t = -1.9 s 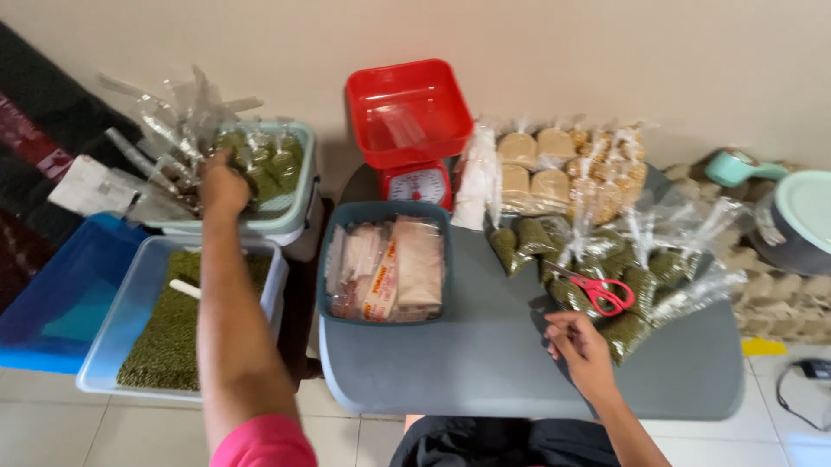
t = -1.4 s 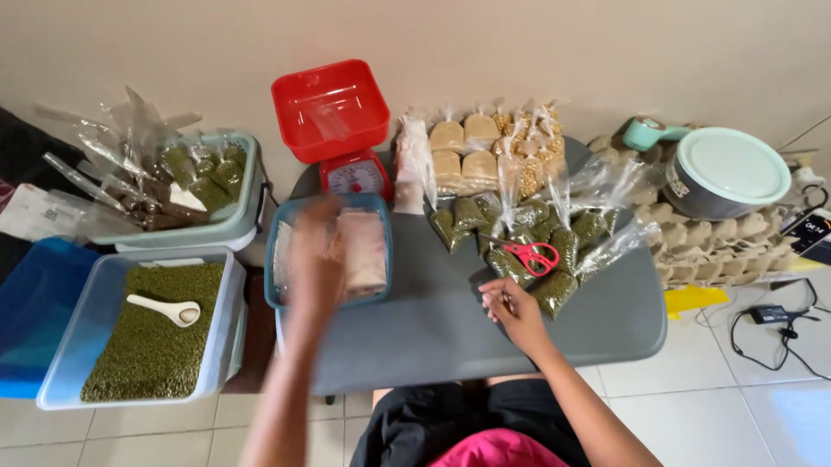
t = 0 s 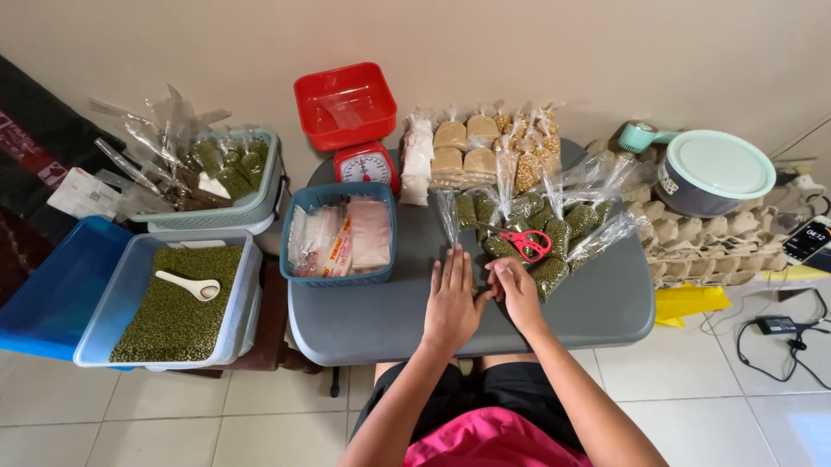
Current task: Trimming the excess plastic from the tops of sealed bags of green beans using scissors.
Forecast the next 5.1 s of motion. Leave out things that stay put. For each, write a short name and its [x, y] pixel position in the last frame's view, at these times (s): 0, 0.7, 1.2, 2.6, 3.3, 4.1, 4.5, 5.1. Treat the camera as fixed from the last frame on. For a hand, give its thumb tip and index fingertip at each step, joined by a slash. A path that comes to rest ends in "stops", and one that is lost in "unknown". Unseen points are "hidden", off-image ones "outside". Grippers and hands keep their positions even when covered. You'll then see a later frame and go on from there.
small clear bag of green beans: [462, 271] [464, 276] [466, 275] [465, 277] [463, 288] stops
left hand: [494, 294]/[466, 255] [494, 300]/[470, 255] [492, 295]/[470, 269] [462, 265]/[445, 245] [466, 260]/[467, 258] [472, 266]/[468, 263] stops
right hand: [500, 264]/[487, 267] [495, 265]/[485, 267] [502, 263]/[491, 267] [496, 267]/[489, 269] [467, 261]/[475, 242] [468, 206]/[466, 207] [456, 192]/[457, 204] [460, 189]/[458, 196]

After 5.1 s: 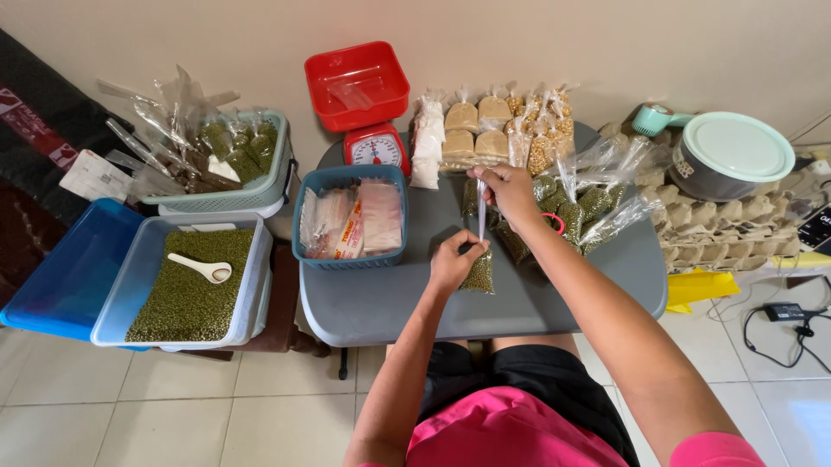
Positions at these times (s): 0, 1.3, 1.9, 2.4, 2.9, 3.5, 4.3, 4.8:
red-handled scissors: [553, 222] [548, 220] [518, 235] [509, 229] [511, 228] [536, 227] stops
clear plastic offcut: hidden hidden hidden hidden [465, 194] [455, 163] [358, 95] [377, 87]
left hand: [487, 247]/[483, 246] [464, 245]/[481, 226] [461, 246]/[475, 220] [461, 247]/[473, 216] [461, 246]/[472, 215] [459, 210]/[461, 186] [421, 114]/[417, 85] [484, 253]/[467, 242]
right hand: [474, 168]/[472, 176] [556, 233]/[558, 222] [524, 248]/[525, 237] [517, 231]/[516, 225] [521, 232]/[520, 229] [544, 236]/[548, 226] [521, 250]/[520, 239] [472, 275]/[488, 234]

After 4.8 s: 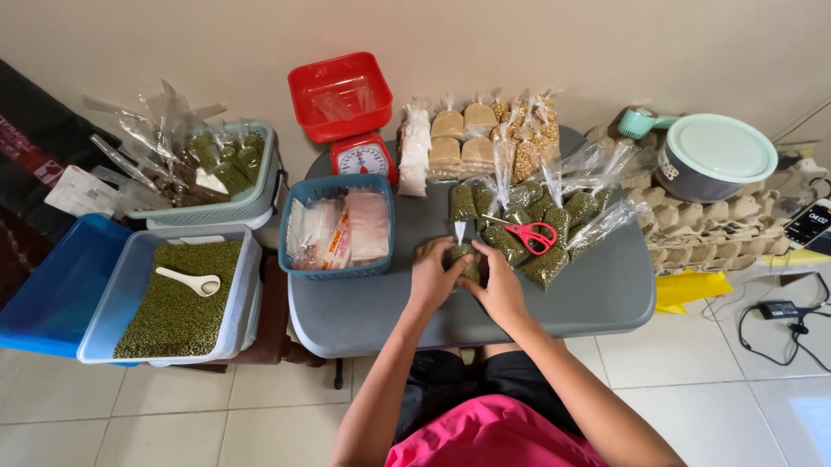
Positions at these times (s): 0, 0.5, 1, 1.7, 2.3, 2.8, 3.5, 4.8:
left hand: [470, 259]/[454, 248] [464, 246]/[459, 237] [450, 239]/[454, 228] [465, 253]/[444, 227] [482, 269]/[467, 235] [484, 272]/[464, 234] [485, 269]/[457, 230] [450, 253]/[437, 240]
right hand: [459, 281]/[473, 240] [456, 275]/[471, 240] [470, 266]/[465, 249] [460, 278]/[478, 249] [496, 257]/[489, 246] [495, 251]/[485, 248] [499, 247]/[486, 248] [510, 245]/[491, 248]

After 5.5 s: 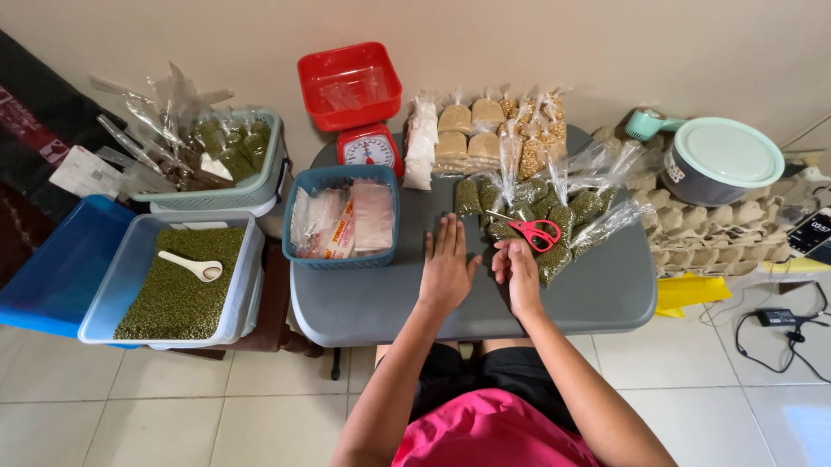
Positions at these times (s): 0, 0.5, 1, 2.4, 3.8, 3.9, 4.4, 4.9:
small clear bag of green beans: hidden hidden [460, 251] [460, 252] [237, 168] stops
left hand: [481, 257]/[460, 222] [485, 256]/[461, 221] [472, 252]/[456, 234] [470, 264]/[458, 241] [225, 170]/[226, 156] [220, 170]/[225, 155] [212, 162]/[187, 135] [300, 121]/[295, 110]
right hand: [516, 242]/[497, 245] [511, 244]/[493, 247] [473, 260]/[482, 242] [461, 273]/[474, 239] [466, 263]/[468, 242] [466, 264]/[468, 243] [466, 266]/[468, 245] [464, 270]/[463, 255]

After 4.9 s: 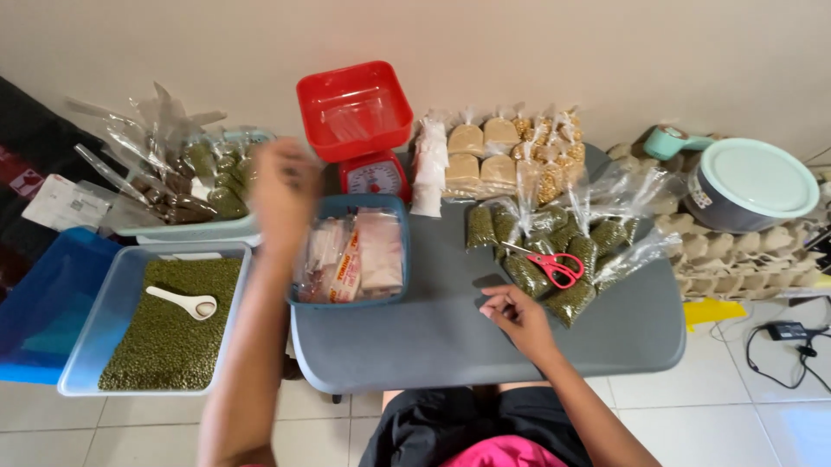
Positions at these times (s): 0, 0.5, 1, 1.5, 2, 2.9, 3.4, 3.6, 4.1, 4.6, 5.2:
small clear bag of green beans: [480, 228] [476, 216] [466, 290] [484, 303] [484, 310] [490, 317] [492, 312] [491, 312] [491, 311] [486, 305] [491, 295]
left hand: [306, 163]/[300, 151] [487, 221]/[464, 207] [482, 294]/[459, 280] [493, 273]/[492, 270] [492, 276]/[494, 275] [501, 287]/[500, 285] [504, 285]/[501, 283] [503, 286]/[499, 284] [501, 284]/[500, 283] [485, 273]/[488, 273] [469, 274]/[467, 258]
right hand: [484, 312]/[483, 296] [486, 310]/[485, 297] [480, 311]/[494, 279] [483, 311]/[500, 283] [499, 293]/[504, 277] [499, 223]/[483, 232] [501, 204]/[485, 216] [502, 203]/[485, 215] [504, 202]/[488, 213] [485, 296]/[498, 261] [483, 316]/[503, 291]

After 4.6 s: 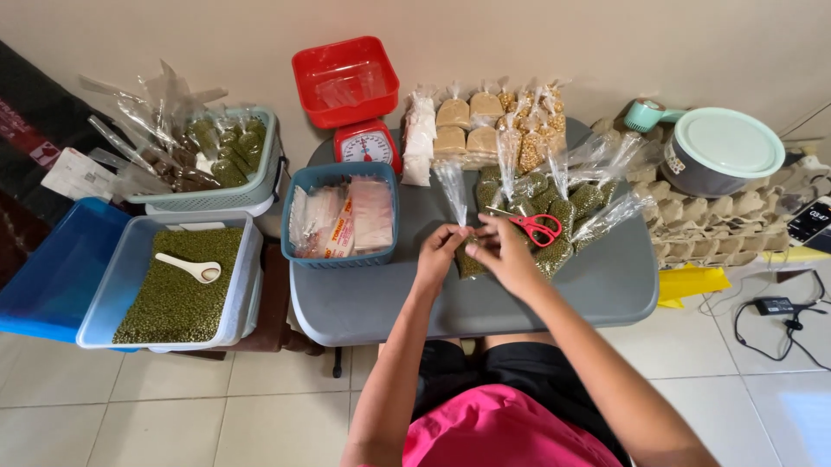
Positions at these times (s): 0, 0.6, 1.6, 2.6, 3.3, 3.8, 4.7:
red-handled scissors: [530, 226] [530, 226] [530, 226] [530, 226] [530, 226] [525, 227] [500, 227]
left hand: [467, 228]/[471, 228] [452, 229]/[451, 216] [483, 261]/[457, 225] [490, 273]/[474, 232] [469, 232]/[458, 234] [466, 225]/[459, 222] [460, 231]/[473, 208]
right hand: [466, 247]/[479, 216] [467, 270]/[485, 246] [500, 246]/[490, 249] [503, 243]/[488, 250] [497, 248]/[498, 240] [538, 237]/[539, 228] [509, 230]/[512, 222]

